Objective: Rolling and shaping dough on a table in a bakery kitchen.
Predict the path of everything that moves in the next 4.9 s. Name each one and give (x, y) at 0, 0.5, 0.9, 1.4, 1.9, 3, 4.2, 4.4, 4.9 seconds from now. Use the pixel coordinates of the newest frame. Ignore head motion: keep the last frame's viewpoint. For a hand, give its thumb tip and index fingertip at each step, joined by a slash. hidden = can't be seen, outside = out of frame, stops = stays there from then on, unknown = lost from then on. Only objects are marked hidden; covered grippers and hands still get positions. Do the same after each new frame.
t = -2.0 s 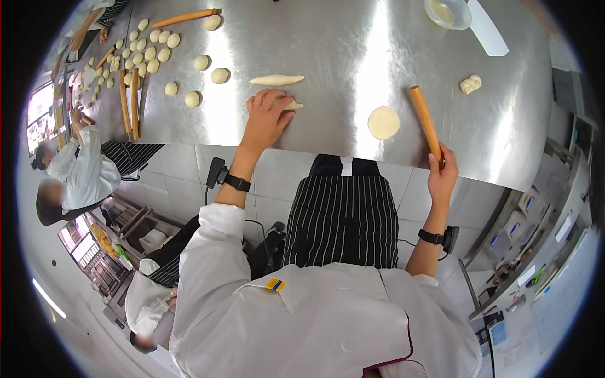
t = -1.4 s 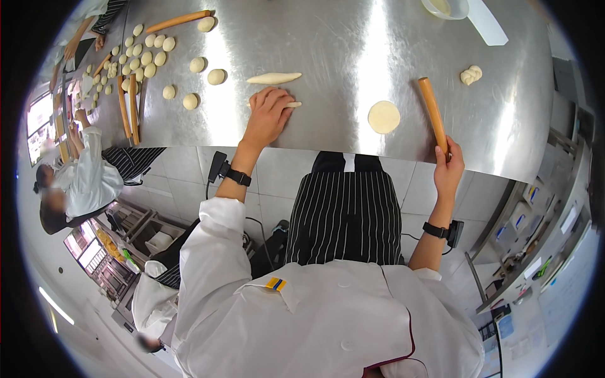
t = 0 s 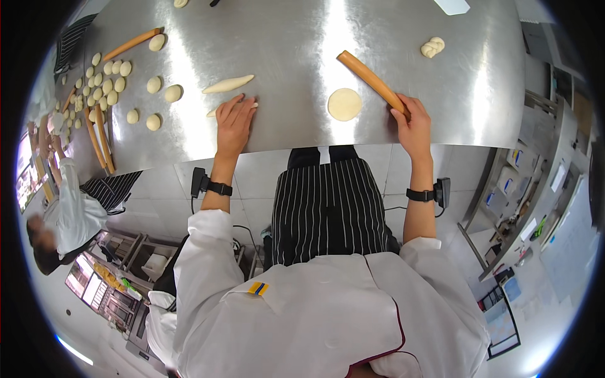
wooden rolling pin: (375, 83) (417, 83) (390, 94) (353, 107) (349, 99) (350, 73) (347, 20) stops
piece of pale dough: (345, 104) (345, 104) (345, 104) (346, 105) (346, 104) (346, 97) (345, 101) (346, 103) (344, 54)
left hand: (257, 110)/(256, 97) (376, 90)/(366, 62) (344, 79)/(331, 53) (320, 97)/(321, 83) (319, 86)/(314, 65) (321, 59)/(320, 42) (341, 82)/(339, 74) (343, 86)/(344, 78) (337, 72)/(339, 65)
right hand: (395, 108)/(399, 95) (428, 110)/(432, 98) (414, 117)/(417, 103) (365, 114)/(369, 96) (371, 96)/(380, 74) (367, 79)/(377, 61) (343, 84)/(343, 67) (348, 91)/(349, 86) (359, 70)/(354, 62)

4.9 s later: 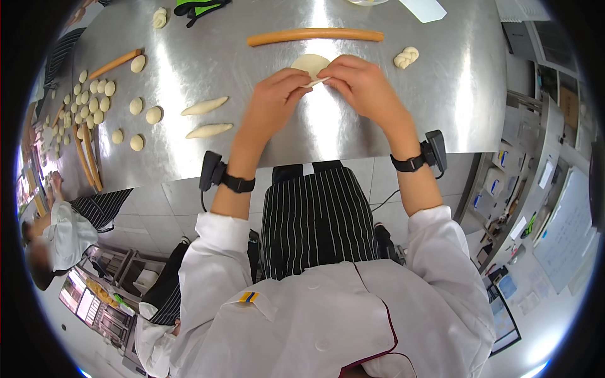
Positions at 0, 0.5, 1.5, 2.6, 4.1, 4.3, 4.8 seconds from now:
piece of pale dough: (311, 71) (316, 101) (317, 101) (319, 103) (316, 110) stops
left hand: (307, 89)/(308, 81) (304, 131)/(310, 118) (308, 146)/(313, 122) (314, 152)/(314, 127) (310, 99)/(305, 94) (307, 99)/(304, 94) (307, 113)/(305, 108)
right hand: (328, 85)/(322, 77) (336, 128)/(327, 118) (328, 144)/(321, 124) (326, 145)/(327, 125) (323, 102)/(325, 95) (322, 100)/(324, 93) (322, 113)/(323, 105)

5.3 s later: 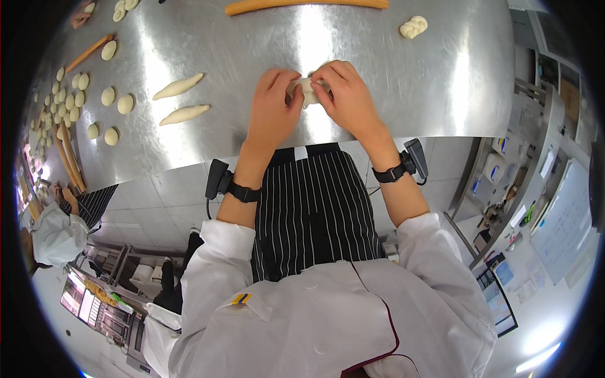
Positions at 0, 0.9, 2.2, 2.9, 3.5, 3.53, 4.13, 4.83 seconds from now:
piece of pale dough: (307, 91) (309, 96) (305, 117) (306, 108) (320, 99) (319, 99) (320, 100) (323, 102)
left hand: (298, 91)/(297, 82) (294, 102)/(293, 90) (296, 117)/(301, 106) (294, 117)/(292, 101) (313, 95)/(309, 71) (311, 90)/(304, 67) (307, 104)/(305, 73) (324, 111)/(319, 85)
right hand: (316, 88)/(318, 82) (323, 102)/(322, 90) (317, 108)/(313, 103) (328, 100)/(323, 93) (328, 85)/(333, 60) (327, 81)/(332, 55) (328, 105)/(335, 73) (320, 105)/(327, 76)

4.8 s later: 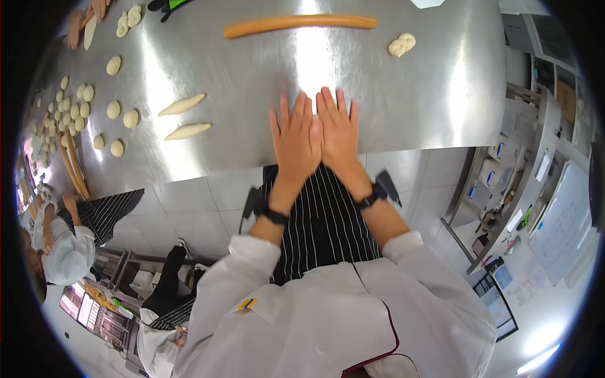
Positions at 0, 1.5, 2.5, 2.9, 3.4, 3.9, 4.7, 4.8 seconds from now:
left hand: (316, 127)/(312, 102) (310, 88)/(304, 63) (312, 116)/(303, 91) (313, 114)/(308, 89) (301, 96)/(294, 68) (296, 106)/(288, 79) (292, 116)/(282, 89) (287, 108)/(277, 81)
right hand: (312, 121)/(319, 92) (318, 82)/(316, 56) (319, 104)/(324, 79) (324, 110)/(328, 84) (327, 90)/(331, 65) (333, 98)/(338, 73) (338, 110)/(342, 84) (338, 109)/(343, 83)

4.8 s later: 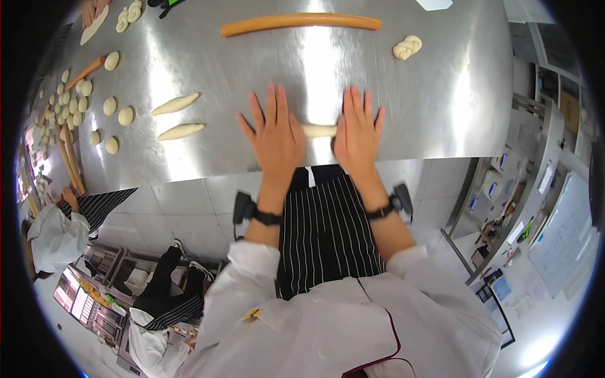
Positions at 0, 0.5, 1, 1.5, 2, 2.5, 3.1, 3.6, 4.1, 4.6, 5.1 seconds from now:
piece of pale dough: (319, 130) (318, 113) (314, 126) (311, 98) (308, 101) (312, 113) (316, 127) (318, 128) (314, 115) (311, 101) (311, 109)
left hand: (287, 110)/(278, 82) (284, 104)/(274, 77) (279, 107)/(270, 80) (265, 83)/(258, 58) (288, 90)/(283, 63) (298, 96)/(293, 69) (303, 108)/(296, 80) (297, 115)/(290, 86) (284, 105)/(276, 76) (277, 86)/(267, 59) (271, 84)/(263, 56)
right hand: (341, 114)/(347, 87) (346, 96)/(354, 68) (344, 102)/(355, 74) (349, 67)/(357, 43) (327, 82)/(339, 53) (310, 86)/(319, 56) (327, 98)/(333, 69) (330, 100)/(338, 73) (334, 89)/(340, 62) (334, 74)/(343, 47) (340, 76)/(347, 48)

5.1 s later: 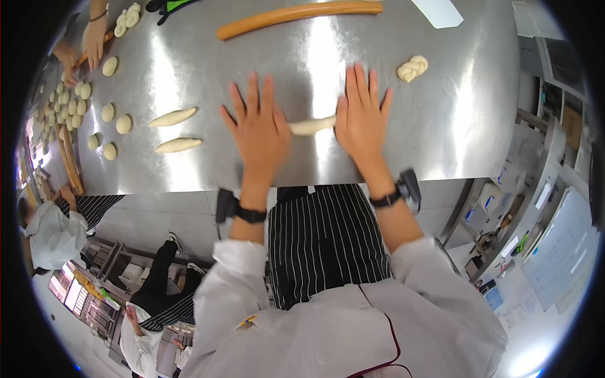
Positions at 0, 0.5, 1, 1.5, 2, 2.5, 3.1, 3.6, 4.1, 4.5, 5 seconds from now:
piece of pale dough: (311, 126) (311, 113) (308, 115) (210, 87) (304, 128) (303, 123) (304, 122) (305, 128) (309, 136) (304, 131) (307, 124)
left hand: (272, 98)/(264, 68) (263, 101)/(258, 75) (297, 121)/(294, 100) (195, 102)/(205, 79) (287, 144)/(285, 108) (305, 136)/(291, 101) (294, 134)/(283, 103) (296, 140)/(281, 108) (295, 151)/(279, 121) (287, 133)/(267, 103) (286, 147)/(272, 118)
right hand: (343, 92)/(351, 63) (344, 97)/(353, 70) (318, 122)/(316, 97) (228, 96)/(218, 80) (319, 145)/(328, 110) (302, 135)/(319, 100) (309, 138)/(328, 104) (314, 147)/(330, 115) (322, 151)/(337, 121) (322, 144)/(337, 113) (327, 142)/(339, 112)

